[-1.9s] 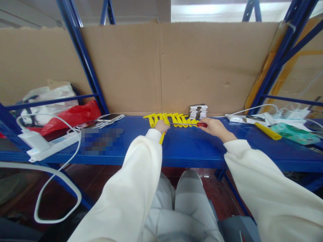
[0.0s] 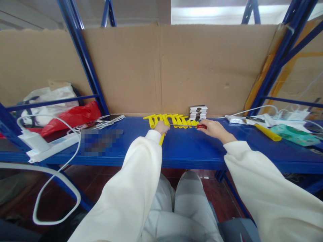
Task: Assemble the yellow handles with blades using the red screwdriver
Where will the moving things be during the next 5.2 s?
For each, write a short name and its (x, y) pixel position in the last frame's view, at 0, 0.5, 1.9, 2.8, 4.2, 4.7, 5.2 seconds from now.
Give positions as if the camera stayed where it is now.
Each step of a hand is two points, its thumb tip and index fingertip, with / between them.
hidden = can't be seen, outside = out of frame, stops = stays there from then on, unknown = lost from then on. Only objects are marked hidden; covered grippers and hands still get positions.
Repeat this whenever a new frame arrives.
left hand: (169, 129)/(170, 128) (168, 129)/(170, 128) (169, 129)/(169, 127) (169, 129)/(170, 127) (169, 128)/(168, 121) (172, 128)/(169, 121) unknown

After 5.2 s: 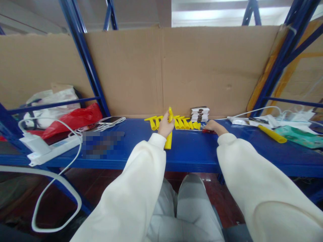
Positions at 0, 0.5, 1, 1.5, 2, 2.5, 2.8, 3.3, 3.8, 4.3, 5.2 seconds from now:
yellow scraper handle: (169, 134) (169, 129) (178, 127) (178, 124) stops
right hand: (202, 130)/(205, 129) (200, 126)/(201, 126) (189, 121)/(191, 122) (188, 123)/(190, 123) (184, 126)/(186, 128) (185, 126)/(185, 127) (183, 126)/(185, 126) (183, 126)/(185, 126) (184, 126)/(185, 127) (183, 126)/(185, 127) (185, 127)/(185, 124)

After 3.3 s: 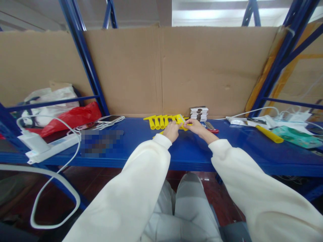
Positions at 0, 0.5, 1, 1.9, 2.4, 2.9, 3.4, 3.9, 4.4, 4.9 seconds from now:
left hand: (176, 128)/(182, 124) (176, 128)/(181, 125) (176, 129)/(182, 126) (176, 127)/(182, 124) (175, 126)/(184, 122) (177, 125)/(184, 123) (179, 125)/(184, 122) (178, 125)/(184, 122) (175, 129)/(187, 122) (179, 120)/(179, 107)
right hand: (182, 125)/(184, 126) (183, 125)/(184, 127) (182, 125)/(184, 126) (184, 126)/(184, 123) (181, 123)/(186, 121) (183, 123)/(184, 121) (183, 124)/(183, 121) (183, 124)/(183, 121) (186, 123)/(184, 119) (203, 115)/(201, 115)

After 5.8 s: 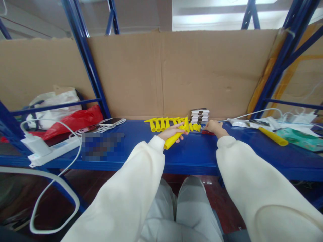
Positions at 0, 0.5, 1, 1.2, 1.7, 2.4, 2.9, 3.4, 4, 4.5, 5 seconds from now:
yellow scraper handle: (176, 136) (176, 136) (177, 135) (177, 135) (176, 135) (176, 136) (173, 132) (174, 133) (172, 132) stops
red screwdriver: (201, 132) (201, 132) (201, 132) (201, 132) (201, 132) (201, 132) (201, 132) (202, 133) (201, 128) (204, 122) (204, 120)
left hand: (184, 131)/(183, 122) (184, 131)/(184, 123) (184, 128)/(184, 122) (183, 128)/(184, 122) (183, 128)/(182, 122) (183, 129)/(183, 122) (178, 125)/(174, 117) (178, 126)/(174, 118) (177, 124)/(173, 116) (175, 123)/(170, 116) (174, 124)/(171, 117)
right hand: (206, 128)/(205, 130) (203, 128)/(203, 127) (186, 118)/(187, 120) (185, 118)/(186, 120) (183, 119)/(185, 120) (184, 121)/(188, 120) (193, 124)/(193, 120) (203, 135)/(205, 132) (203, 131)/(202, 129) (209, 125)/(206, 122) (207, 123)/(206, 120)

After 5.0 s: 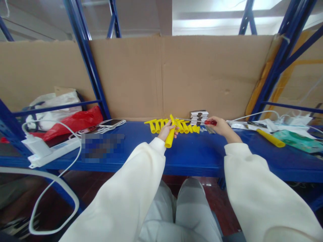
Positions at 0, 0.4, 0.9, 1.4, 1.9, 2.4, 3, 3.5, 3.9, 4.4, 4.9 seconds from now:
yellow scraper handle: (171, 133) (170, 134) (168, 136) (169, 137) (169, 137) (168, 137) (167, 136) stops
red screwdriver: (203, 122) (202, 123) (201, 124) (201, 124) (200, 124) (200, 125) (197, 128) (196, 128) (198, 128) stops
left hand: (174, 126)/(171, 119) (174, 126)/(168, 120) (173, 128)/(167, 123) stops
right hand: (206, 124)/(205, 122) (205, 125)/(204, 123) (205, 126)/(202, 124) (204, 126)/(201, 125) (204, 126)/(201, 124) (203, 128)/(201, 126) (200, 131)/(198, 130) (198, 131)/(196, 131) (200, 131)/(200, 131) (201, 128)/(201, 129) (202, 128)/(202, 127)

